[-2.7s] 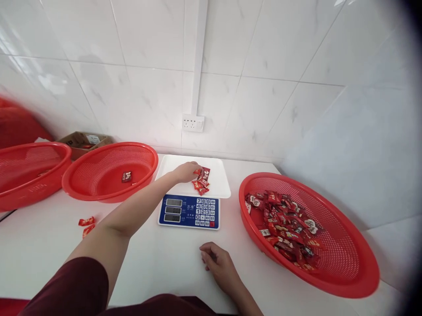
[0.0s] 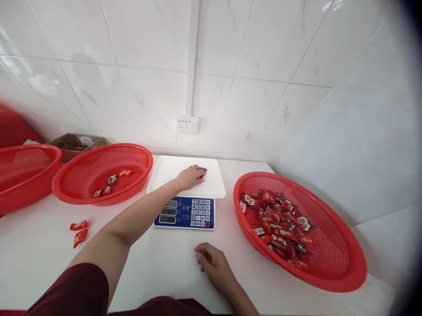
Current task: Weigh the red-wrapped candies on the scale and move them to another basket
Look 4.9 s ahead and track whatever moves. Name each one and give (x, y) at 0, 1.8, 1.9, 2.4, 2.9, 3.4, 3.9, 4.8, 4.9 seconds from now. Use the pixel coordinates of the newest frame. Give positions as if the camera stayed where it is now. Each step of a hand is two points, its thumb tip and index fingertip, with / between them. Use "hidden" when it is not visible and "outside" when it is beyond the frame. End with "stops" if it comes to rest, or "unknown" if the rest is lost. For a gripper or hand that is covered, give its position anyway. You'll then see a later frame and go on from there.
small beige peanut-shaped candy: hidden hidden hidden hidden hidden hidden hidden (195, 225) (195, 237)
right hand: (199, 253)/(194, 254) (279, 244)/(270, 221) (274, 241)/(266, 215) (278, 210)/(271, 207) (266, 232)/(262, 220) (256, 239)/(248, 226) (262, 200)/(260, 193) (197, 177)/(197, 169) (199, 170)/(202, 161)

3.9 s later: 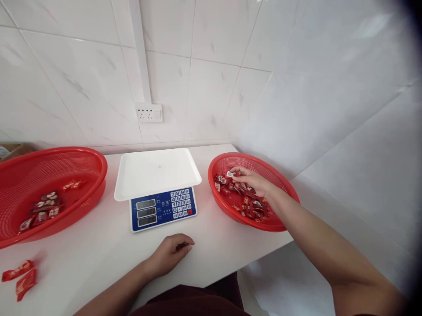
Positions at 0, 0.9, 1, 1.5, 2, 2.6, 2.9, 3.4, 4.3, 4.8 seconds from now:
dark red candy packet: hidden (179, 179) (173, 177) (172, 168) stops
small beige peanut-shaped candy: hidden (178, 219) (179, 230) (179, 202) (179, 182) (188, 171) stops
small dark red candy: hidden hidden hidden hidden hidden (177, 220) (162, 182) (157, 177) stops
small orange-red candy: hidden (167, 214) (165, 215) (148, 217) (157, 219) (168, 217) (153, 174) (151, 165) hidden hidden
red candy packet with white label: hidden hidden hidden hidden hidden hidden hidden hidden (165, 161) (171, 176)
left hand: (191, 245)/(195, 245) (164, 213)/(165, 209) (165, 216)/(166, 212) (151, 218)/(153, 215) (161, 219)/(162, 217) (178, 219)/(172, 218) (163, 176)/(160, 175) (155, 167)/(152, 156) (165, 161)/(164, 155) (169, 177)/(169, 166)
right hand: (233, 178)/(230, 173) (171, 171)/(169, 163) (171, 163)/(173, 154) (182, 279)/(170, 269) (180, 196)/(178, 182) (178, 213)/(175, 210) (182, 218)/(177, 214) (179, 250)/(174, 244) (179, 248)/(174, 241) (221, 216)/(210, 207)

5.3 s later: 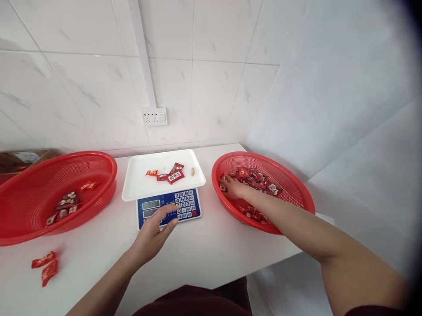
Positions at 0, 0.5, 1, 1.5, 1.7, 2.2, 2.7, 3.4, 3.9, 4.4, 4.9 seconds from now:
dark red candy packet with white picture: hidden hidden hidden hidden hidden (192, 207) (168, 201) (162, 174) (162, 174) (162, 174) hidden
red candy packet with white lettering: hidden hidden hidden hidden hidden hidden (166, 219) (171, 216) (163, 183) stops
red candy packet with white lettering: hidden hidden hidden hidden hidden hidden hidden (160, 225) (156, 219) (154, 174) (161, 167)
left hand: (175, 219)/(178, 208) (173, 235)/(179, 228) (183, 228)/(188, 222) (188, 233)/(193, 226) (187, 234)/(192, 226) (187, 214)/(187, 195) (158, 211)/(160, 209) (170, 220)/(165, 208) (158, 219)/(153, 207) (154, 177)/(150, 165) (155, 171)/(153, 164)

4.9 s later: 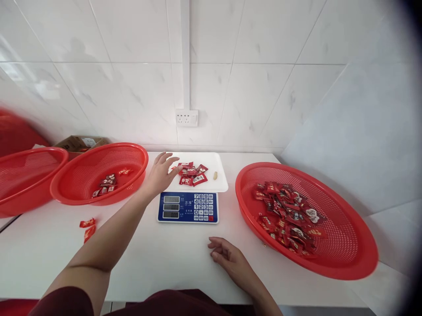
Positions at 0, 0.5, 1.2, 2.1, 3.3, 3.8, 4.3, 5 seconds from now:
left hand: (181, 167)/(180, 161) (189, 242)/(188, 248) (190, 247)/(193, 253) (193, 239)/(195, 243) stops

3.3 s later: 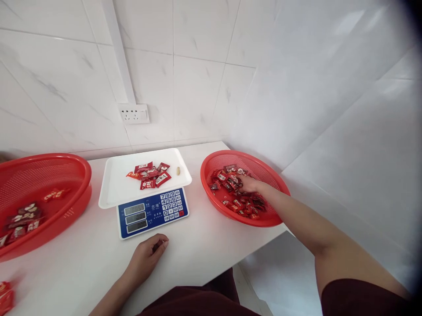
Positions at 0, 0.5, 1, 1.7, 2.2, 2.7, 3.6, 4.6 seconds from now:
bunch of long dark red candy packets: hidden hidden hidden hidden hidden hidden (218, 184) (172, 248)
left hand: (167, 242)/(168, 243) (167, 242)/(169, 244) (166, 243)/(168, 244) (167, 243)/(169, 245) (167, 243)/(169, 244) (166, 243)/(169, 246) (165, 247)/(169, 247) (166, 245)/(169, 234)
right hand: (238, 193)/(233, 177) (231, 170)/(226, 164) (231, 187)/(223, 172) (234, 180)/(231, 175) (229, 181)/(228, 181) (217, 174)/(217, 176) (216, 193)/(209, 184) (167, 242)/(162, 234)

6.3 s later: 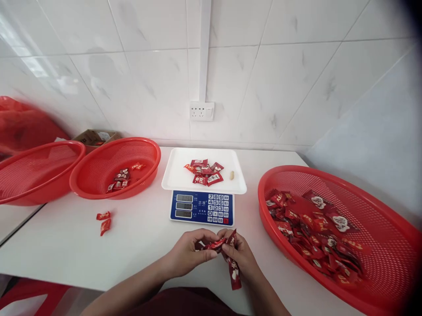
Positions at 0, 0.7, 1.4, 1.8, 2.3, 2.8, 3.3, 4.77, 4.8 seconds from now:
small beige peanut-shaped candy: (232, 175) (232, 175) (225, 164) (220, 158) (198, 169) stops
small orange-red candy: (189, 168) (189, 168) (189, 168) (191, 165) (193, 162) (188, 164) (193, 160) (216, 166) (216, 166)
left hand: (220, 254)/(221, 244) (214, 244)/(207, 248) (239, 179)/(232, 174) (222, 159)/(216, 160) (195, 160)/(198, 161) (185, 170)/(192, 162) (190, 162)/(193, 160) (217, 162)/(216, 164) (217, 161)/(216, 163)

